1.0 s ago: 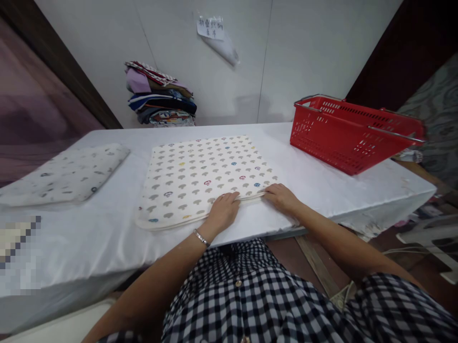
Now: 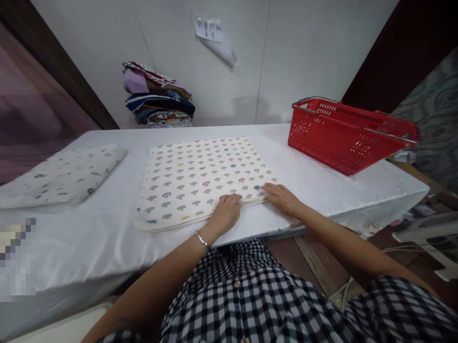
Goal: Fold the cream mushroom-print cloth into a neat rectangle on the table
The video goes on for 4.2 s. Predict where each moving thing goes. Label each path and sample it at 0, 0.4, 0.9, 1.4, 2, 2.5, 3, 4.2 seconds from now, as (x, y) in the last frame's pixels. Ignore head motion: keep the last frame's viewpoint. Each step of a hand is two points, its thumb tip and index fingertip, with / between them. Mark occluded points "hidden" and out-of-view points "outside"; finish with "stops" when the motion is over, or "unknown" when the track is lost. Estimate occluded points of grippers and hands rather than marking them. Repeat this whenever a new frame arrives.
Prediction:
left hand: (238, 209)/(239, 209) (243, 207)/(245, 208) (251, 207)/(254, 207) (251, 208)/(251, 209) (249, 208)/(251, 207) (247, 208)/(248, 208) (250, 210)/(250, 211) (176, 231)/(178, 225)
right hand: (269, 200)/(265, 203) (269, 201)/(264, 202) (270, 204)/(266, 204) (262, 203)/(257, 200) (264, 203)/(258, 201) (282, 198)/(276, 194) (288, 201)/(280, 195) (239, 219)/(232, 211)

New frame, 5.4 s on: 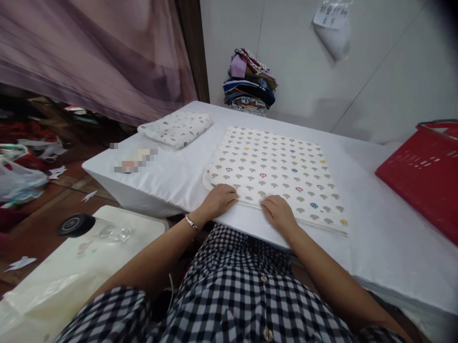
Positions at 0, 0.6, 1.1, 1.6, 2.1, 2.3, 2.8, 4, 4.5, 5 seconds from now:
left hand: (237, 200)/(239, 199) (237, 196)/(236, 199) (234, 199)/(234, 201) (233, 201)/(235, 200) (233, 194)/(235, 193) (232, 194)/(235, 192) (232, 194)/(230, 194) (224, 203)/(229, 201) stops
right hand: (264, 206)/(260, 205) (260, 207)/(260, 207) (259, 205)/(258, 207) (258, 208)/(258, 208) (259, 204)/(258, 204) (258, 204)/(256, 201) (242, 198)/(243, 196) (238, 207)/(238, 201) (238, 205)/(239, 202) (243, 205)/(241, 199)

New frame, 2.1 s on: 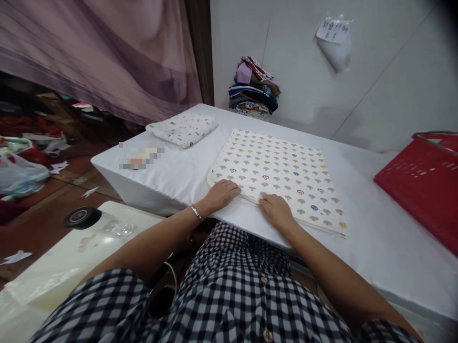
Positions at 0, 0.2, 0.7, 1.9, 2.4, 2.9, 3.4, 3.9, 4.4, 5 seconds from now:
left hand: (237, 193)/(239, 192) (236, 194)/(239, 192) (236, 193)/(234, 194) (228, 201)/(233, 200) (228, 201)/(232, 197) (228, 200)/(231, 199) (229, 194)/(231, 196) (233, 190)/(228, 192) (232, 190)/(230, 192) (229, 200)/(234, 199)
right hand: (262, 204)/(261, 204) (260, 204)/(258, 202) (246, 198)/(246, 196) (241, 206)/(242, 200) (242, 204)/(242, 202) (246, 204)/(244, 199) (287, 213)/(278, 205) (275, 210)/(272, 208) (275, 208)/(272, 209) (276, 219)/(272, 221)

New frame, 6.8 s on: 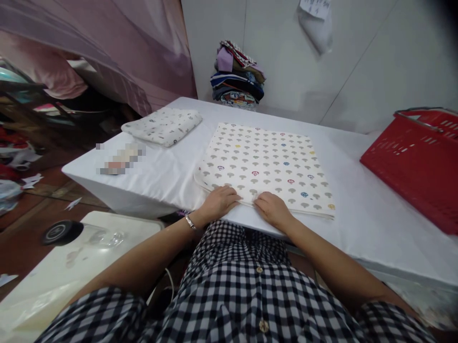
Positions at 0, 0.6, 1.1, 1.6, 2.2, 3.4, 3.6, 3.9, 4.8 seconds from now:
left hand: (240, 203)/(241, 200) (242, 202)/(240, 201) (241, 206)/(240, 202) (239, 198)/(237, 199) (240, 203)/(239, 202) (237, 198)/(241, 195) (235, 197)/(240, 195) (238, 204)/(239, 201) (232, 198)/(236, 195)
right hand: (255, 205)/(255, 206) (256, 204)/(254, 205) (253, 209)/(255, 207) (256, 202)/(256, 204) (256, 204)/(255, 206) (253, 208)/(255, 204) (256, 204)/(253, 201) (258, 205)/(253, 201) (243, 201)/(236, 195)

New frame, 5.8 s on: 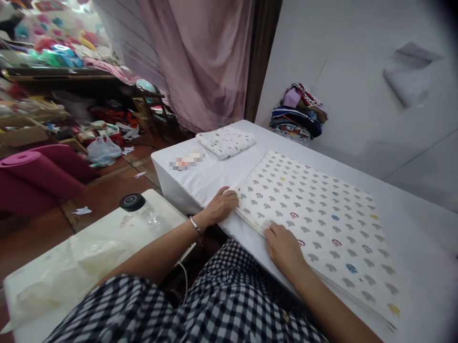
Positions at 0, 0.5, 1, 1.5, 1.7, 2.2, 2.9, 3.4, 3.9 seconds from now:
left hand: (234, 204)/(239, 208) (229, 204)/(235, 194) (237, 206)/(237, 209) (241, 204)/(237, 203) (241, 205)/(238, 204) (236, 209)/(235, 206) stops
right hand: (270, 240)/(266, 237) (247, 219)/(244, 216) (245, 216)/(243, 211) (240, 214)/(242, 215) (240, 209)/(240, 208) (241, 208)/(242, 206) (236, 210)/(238, 212) (240, 205)/(241, 210) (237, 208)/(238, 212)

